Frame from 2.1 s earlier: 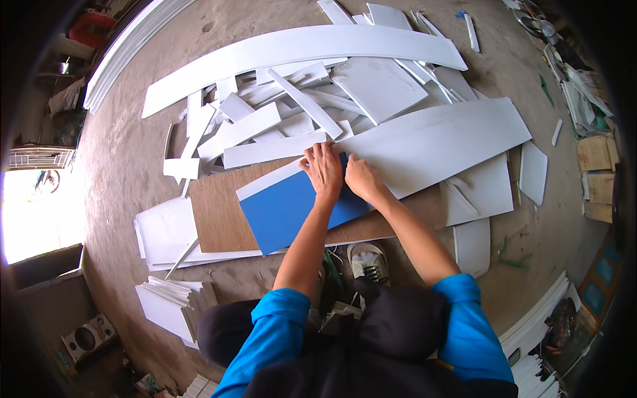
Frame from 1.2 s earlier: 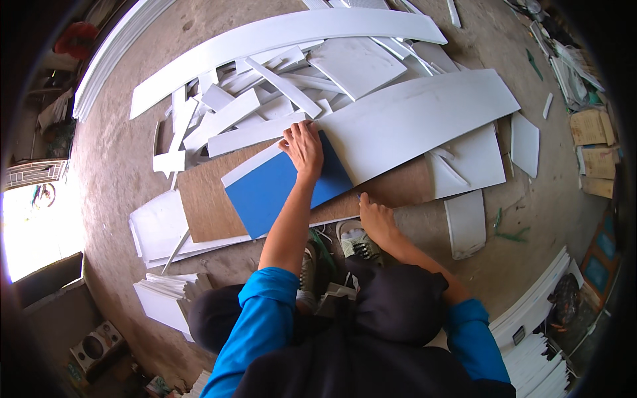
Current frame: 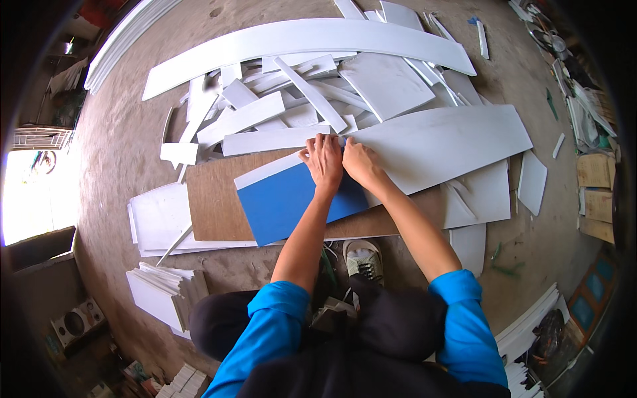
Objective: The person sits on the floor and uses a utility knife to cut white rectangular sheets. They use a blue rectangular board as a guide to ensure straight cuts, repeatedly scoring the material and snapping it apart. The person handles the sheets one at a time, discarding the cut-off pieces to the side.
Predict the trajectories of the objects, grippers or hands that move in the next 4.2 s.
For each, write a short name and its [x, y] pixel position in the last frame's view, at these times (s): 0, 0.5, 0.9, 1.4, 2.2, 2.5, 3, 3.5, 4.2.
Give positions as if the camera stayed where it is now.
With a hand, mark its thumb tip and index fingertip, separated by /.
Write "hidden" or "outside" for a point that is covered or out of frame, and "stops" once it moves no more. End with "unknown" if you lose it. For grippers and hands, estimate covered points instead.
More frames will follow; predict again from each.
blue rectangular guide board: [291, 199] [295, 198] [300, 199] [280, 206] [236, 243] stops
blue utility knife: [345, 143] [363, 183] [374, 212] [397, 196] [394, 165] [410, 149] [389, 164] [370, 164] [363, 166]
long white sheet: [424, 148] [424, 148] [424, 148] [424, 148] [423, 152] [436, 141] [437, 126] [434, 127] [436, 136]
left hand: [336, 143]/[333, 138] [334, 140]/[332, 138] [333, 140]/[330, 136] [333, 178]/[323, 157] [353, 154]/[333, 140] [356, 148]/[335, 123] [349, 145]/[335, 127] [349, 149]/[340, 130] [342, 154]/[340, 141]
right hand: [350, 150]/[354, 147] [365, 190]/[368, 188] [374, 219]/[379, 217] [389, 192]/[393, 192] [386, 172]/[387, 157] [408, 161]/[409, 140] [392, 180]/[398, 172] [370, 180]/[379, 175] [364, 184]/[374, 173]

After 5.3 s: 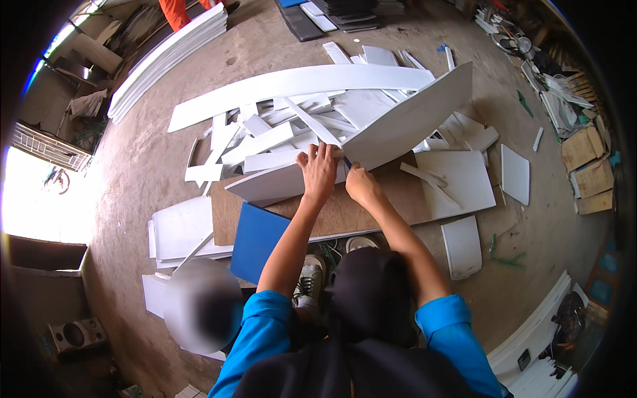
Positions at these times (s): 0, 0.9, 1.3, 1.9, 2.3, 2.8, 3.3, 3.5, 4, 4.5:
blue rectangular guide board: [257, 242] [257, 242] [257, 242] [257, 242] [257, 242] [257, 242] [257, 242] [257, 242] [257, 242] [251, 255]
blue utility knife: [349, 165] [353, 174] [349, 179] [375, 201] [431, 189] [369, 127] [297, 103] [306, 94] [345, 133] [253, 203]
long white sheet: [403, 126] [401, 128] [406, 126] [401, 134] [416, 120] [397, 104] stops
short white rectangular sheet piece: hidden hidden hidden [274, 163] [273, 140] [232, 186] [264, 212] [256, 186] [293, 185] [292, 200]
left hand: [335, 159]/[333, 148] [348, 160]/[341, 155] [348, 160]/[343, 156] [330, 148]/[320, 135] [270, 106]/[262, 101] [231, 125]/[225, 124] [268, 127]/[257, 123] [266, 121]/[242, 107] [252, 212]/[235, 203] [236, 266]/[221, 277]
right hand: [354, 174]/[356, 172] [360, 187]/[362, 184] [355, 189]/[356, 187] [375, 205]/[379, 205] [433, 190]/[442, 201] [373, 127]/[388, 133] [297, 128]/[302, 114] [301, 115]/[310, 106] [338, 149]/[343, 144] [262, 211]/[261, 204]

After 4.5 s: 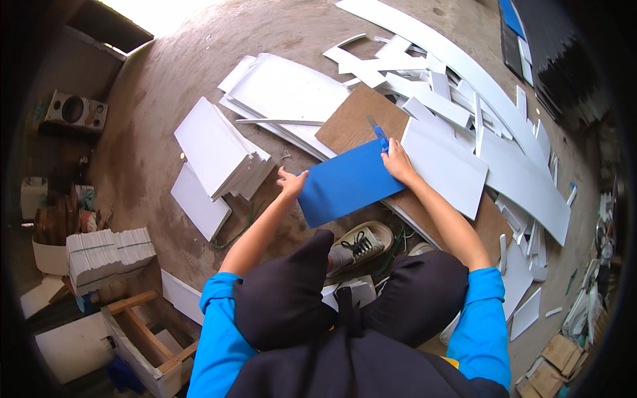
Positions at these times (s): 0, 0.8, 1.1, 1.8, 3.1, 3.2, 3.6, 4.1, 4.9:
blue rectangular guide board: [350, 183] [437, 152] [455, 165] [444, 167] [441, 169] [441, 169] [442, 169] [438, 168] [429, 166]
blue utility knife: [381, 138] [496, 156] [503, 183] [491, 186] [487, 202] [486, 202] [483, 201] [462, 223] [479, 206]
short white rectangular sheet piece: [445, 166] [445, 166] [445, 166] [447, 143] [446, 144] [446, 143] [445, 144] [455, 157] [454, 179]
left hand: [306, 171]/[279, 165] [389, 107]/[380, 96] [411, 128]/[405, 114] [401, 145]/[396, 126] [444, 212]/[461, 181] [443, 212]/[460, 181] [424, 176]/[423, 143] [403, 141]/[412, 119] [404, 215]/[426, 184]
right hand: [382, 152]/[387, 146] [477, 156]/[485, 158] [487, 181]/[495, 185] [475, 187]/[483, 189] [471, 201]/[479, 204] [470, 201]/[478, 204] [467, 201]/[476, 202] [448, 223]/[455, 224] [481, 208]/[469, 218]

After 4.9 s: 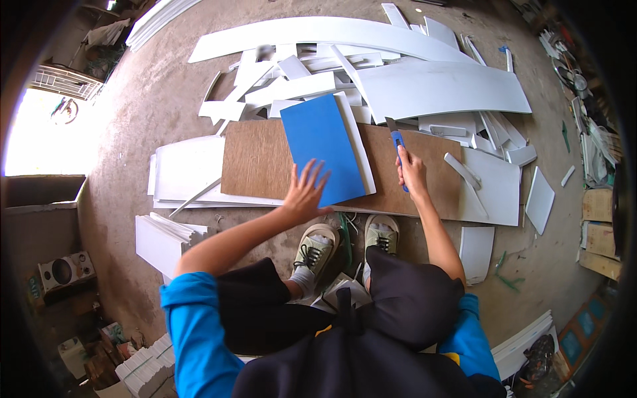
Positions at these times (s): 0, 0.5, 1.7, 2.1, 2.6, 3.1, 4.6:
blue rectangular guide board: [322, 149] [323, 146] [334, 177] [334, 176] [333, 178] [331, 180] [326, 169]
blue utility knife: [399, 147] [390, 156] [338, 121] [336, 119] [334, 120] [357, 158] [320, 114]
short white rectangular sheet piece: [355, 142] [357, 140] [374, 184] [375, 184] [375, 187] [347, 138] [372, 174]
left hand: [330, 207]/[329, 167] [352, 196]/[347, 164] [325, 120]/[318, 117] [325, 118]/[320, 117] [323, 117]/[316, 119] [322, 116]/[314, 120] [304, 106]/[306, 118]
right hand: [401, 148]/[397, 165] [390, 159]/[386, 162] [341, 127]/[349, 129] [341, 126]/[349, 128] [341, 130]/[345, 128] [361, 166]/[366, 168] [326, 119]/[331, 119]

